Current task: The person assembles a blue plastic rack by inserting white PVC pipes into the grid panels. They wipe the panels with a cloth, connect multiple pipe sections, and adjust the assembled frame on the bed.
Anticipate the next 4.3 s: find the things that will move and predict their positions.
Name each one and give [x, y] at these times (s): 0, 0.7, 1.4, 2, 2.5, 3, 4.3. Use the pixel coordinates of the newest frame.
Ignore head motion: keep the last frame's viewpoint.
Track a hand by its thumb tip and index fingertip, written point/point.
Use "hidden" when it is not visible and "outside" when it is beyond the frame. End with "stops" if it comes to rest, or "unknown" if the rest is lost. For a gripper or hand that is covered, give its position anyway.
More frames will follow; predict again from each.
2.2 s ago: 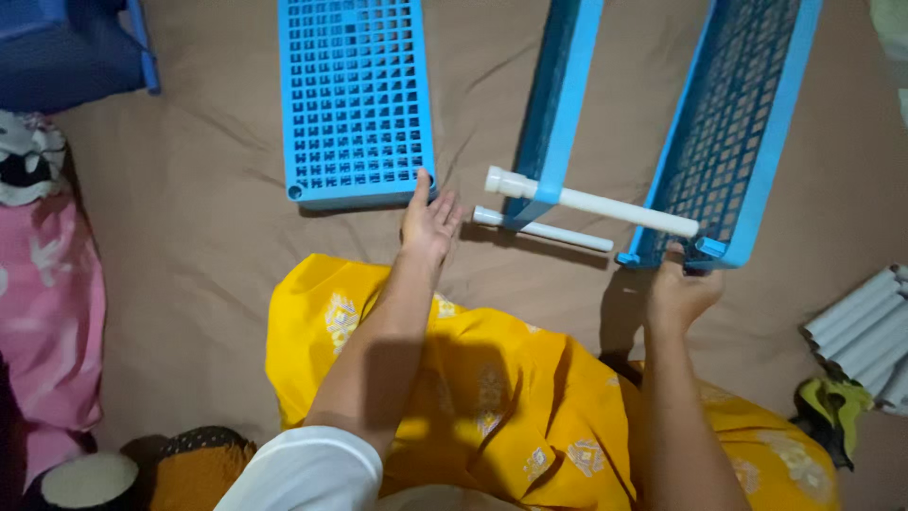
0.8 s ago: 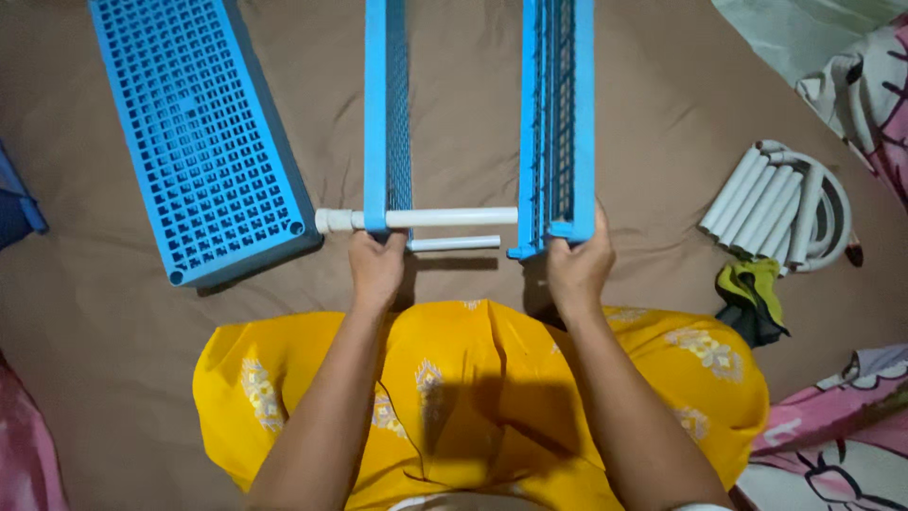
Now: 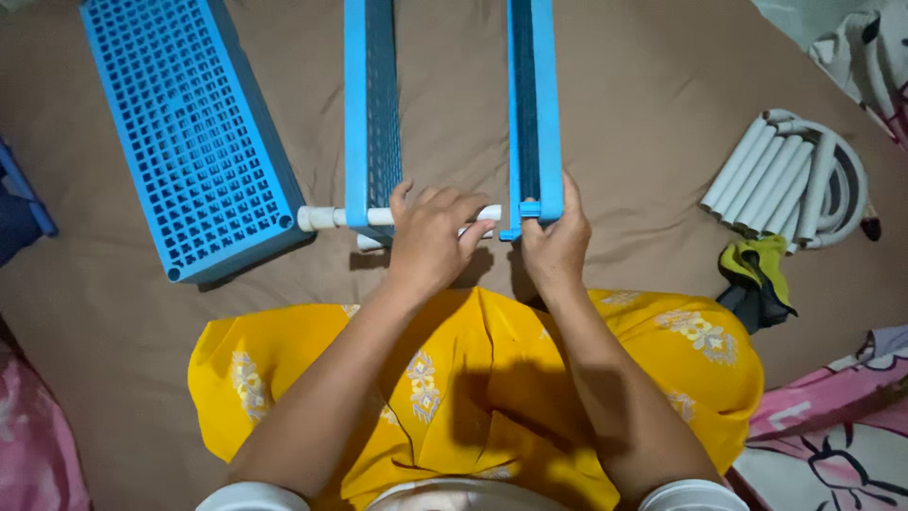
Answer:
blue plastic rack with two grid panels and white pipes: [451, 114] [448, 127] [446, 132] [448, 135] [455, 136] [446, 140] [437, 135]
left hand: [492, 223]/[487, 203] [494, 226]/[495, 206] [494, 226]/[494, 201] [498, 225]/[496, 204] [471, 254]/[467, 241] [474, 238]/[479, 218] [473, 248]/[465, 227]
right hand: [531, 197]/[557, 162] [518, 205]/[541, 167] [509, 218]/[543, 166] [550, 158]/[538, 141] [539, 221]/[532, 214] [505, 230]/[516, 217] [561, 144]/[536, 139]

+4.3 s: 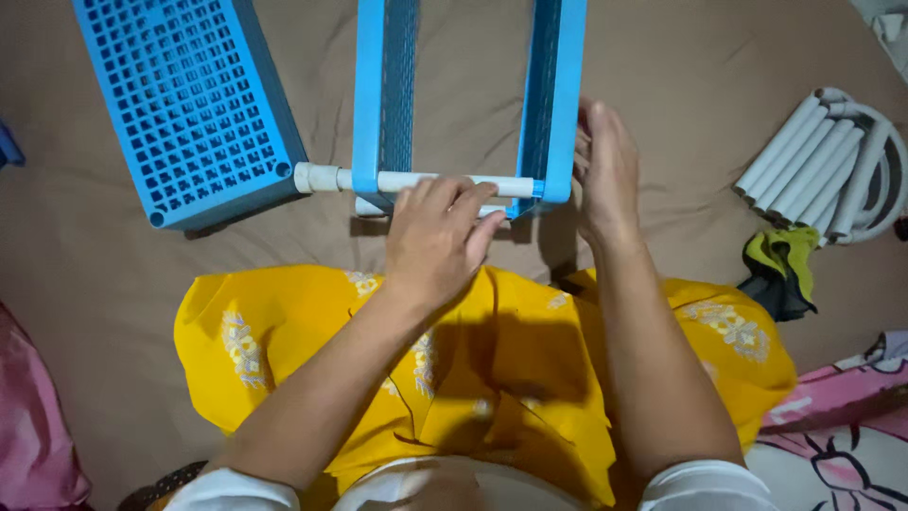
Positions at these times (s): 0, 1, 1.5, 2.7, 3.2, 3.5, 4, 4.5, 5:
blue plastic rack with two grid panels and white pipes: [468, 94] [476, 88] [484, 71] [496, 54] [516, 54] [473, 60] [475, 58] [502, 62] [514, 100]
left hand: [497, 225]/[490, 201] [411, 203]/[369, 192] [436, 194]/[432, 201] [457, 174]/[454, 174] [468, 198]/[467, 185] [470, 216]/[476, 216] [482, 184]/[506, 140] [463, 185]/[444, 143] [443, 225]/[402, 157]
right hand: [603, 115]/[573, 107] [541, 188]/[536, 201] [607, 160]/[594, 167] [614, 180]/[620, 134] [586, 162]/[603, 138] [548, 183]/[548, 163] [527, 190]/[529, 168] [612, 169]/[611, 131] [537, 212]/[539, 186]

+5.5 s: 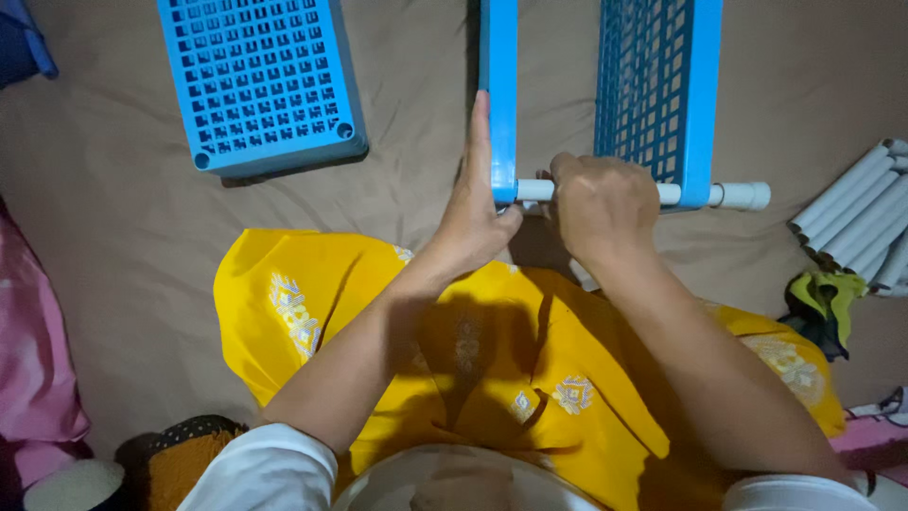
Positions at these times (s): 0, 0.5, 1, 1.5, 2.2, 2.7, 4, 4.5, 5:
blue plastic rack with two grid panels and white pipes: [596, 94] [593, 91] [576, 78] [584, 60] [583, 21] [570, 70] [552, 45] [528, 13] [633, 9]
left hand: [514, 201]/[479, 91] [506, 203]/[474, 96] [489, 215]/[459, 143] [471, 183]/[419, 132] [587, 100]/[603, 45] [574, 212]/[587, 180] [556, 158]/[552, 130] [538, 202]/[536, 157] [441, 145]/[459, 109]
right hand: [552, 187]/[564, 184] [539, 192]/[549, 181] [592, 204]/[612, 182] [635, 163]/[649, 145] [556, 171]/[563, 154] [786, 130]/[722, 169] [587, 137]/[623, 77] [618, 109]/[648, 55] [664, 100]/[692, 53]

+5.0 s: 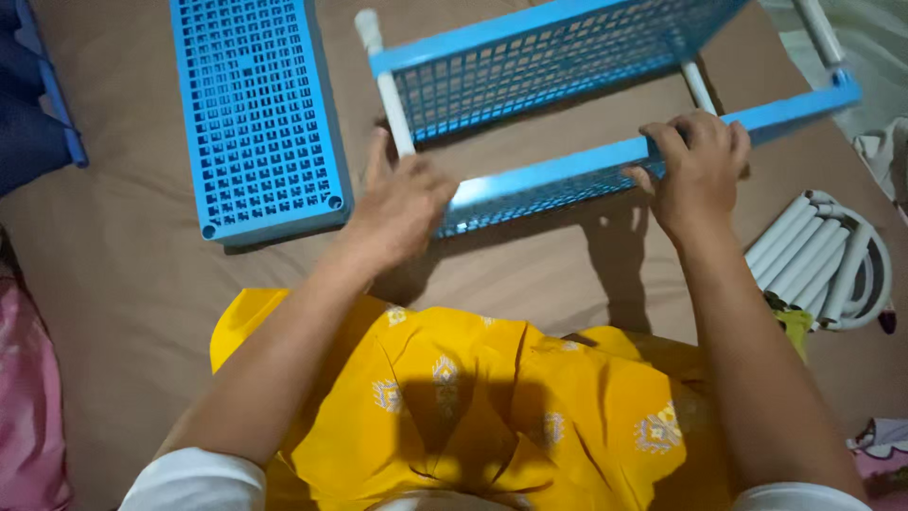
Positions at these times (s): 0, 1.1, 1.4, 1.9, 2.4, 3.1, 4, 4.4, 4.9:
blue plastic rack with two grid panels and white pipes: [596, 106] [555, 114] [547, 125] [560, 132] [552, 144] [548, 130] [551, 148] stops
left hand: [437, 214]/[452, 184] [482, 178]/[479, 135] [535, 214]/[531, 159] [531, 190]/[534, 149] [509, 200]/[473, 172] [494, 136]/[447, 94] [489, 192]/[454, 116] [481, 172]/[453, 129] [469, 168]/[453, 131]
right hand: [630, 176]/[649, 139] [585, 199]/[622, 180] [560, 209]/[594, 200] [622, 235]/[633, 212] [531, 247]/[562, 241] [667, 176]/[690, 144] [629, 207]/[650, 165] [591, 236]/[589, 206] [584, 226]/[611, 232]

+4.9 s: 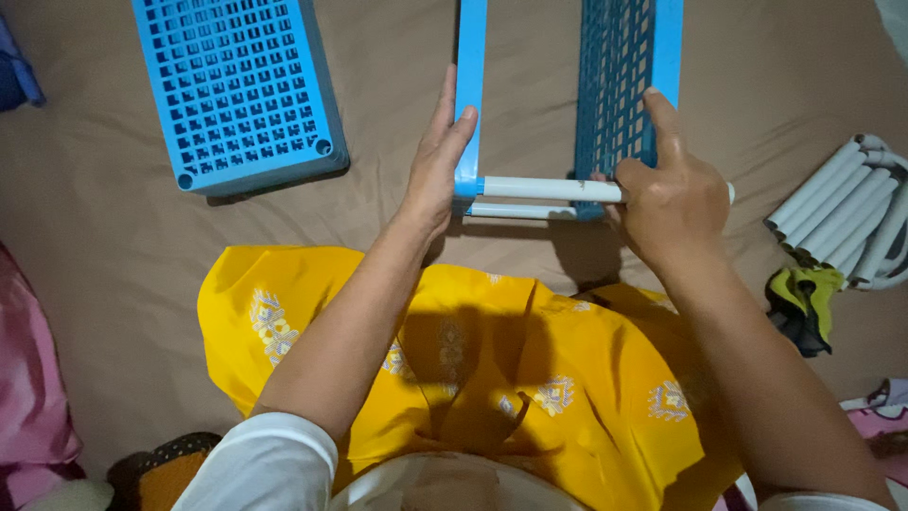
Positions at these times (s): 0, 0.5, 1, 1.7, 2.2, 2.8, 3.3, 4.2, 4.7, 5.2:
blue plastic rack with two grid panels and white pipes: [567, 94] [563, 92] [562, 83] [560, 75] [566, 73] [558, 73] [554, 68] [555, 64] [560, 72] [556, 75]
left hand: [471, 113]/[451, 69] [473, 113]/[448, 64] [469, 115]/[450, 68] [469, 115]/[448, 66] [489, 134]/[474, 73] [604, 204]/[574, 183] [492, 161]/[445, 98] [472, 198]/[440, 110] [483, 195]/[443, 112] [475, 191]/[443, 107]
right hand: [600, 179]/[631, 185] [586, 173]/[617, 181] [592, 176]/[612, 181] [538, 183]/[562, 192] [620, 169]/[635, 138] [662, 117]/[653, 165] [642, 127]/[653, 156] [524, 189]/[547, 182] [551, 204]/[578, 145] [585, 190]/[614, 130]

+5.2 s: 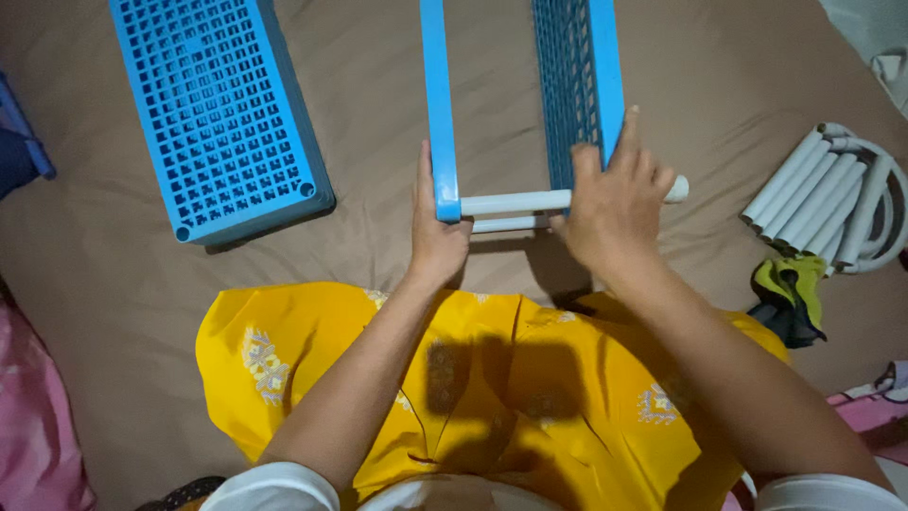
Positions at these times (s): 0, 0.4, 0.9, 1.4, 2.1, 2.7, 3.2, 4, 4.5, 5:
blue plastic rack with two grid panels and white pipes: [525, 105] [532, 104] [533, 96] [523, 94] [506, 80] [536, 73] [557, 74] [520, 97] [502, 110] [499, 121]
left hand: [461, 216]/[423, 141] [463, 221]/[426, 141] [484, 228]/[431, 143] [409, 131]/[414, 113] [382, 169]/[395, 168] [447, 140]/[442, 115] [461, 201]/[465, 175] [479, 230]/[527, 190] [517, 252]/[514, 216] [536, 251]/[532, 224]
right hand: [562, 208]/[582, 152] [508, 189]/[524, 201] [568, 161]/[585, 123] [633, 99]/[632, 133] [606, 139]/[616, 134] [661, 142]/[629, 132] [665, 153]/[637, 124] [581, 180]/[565, 185] [605, 149]/[568, 154] [587, 143]/[567, 127]

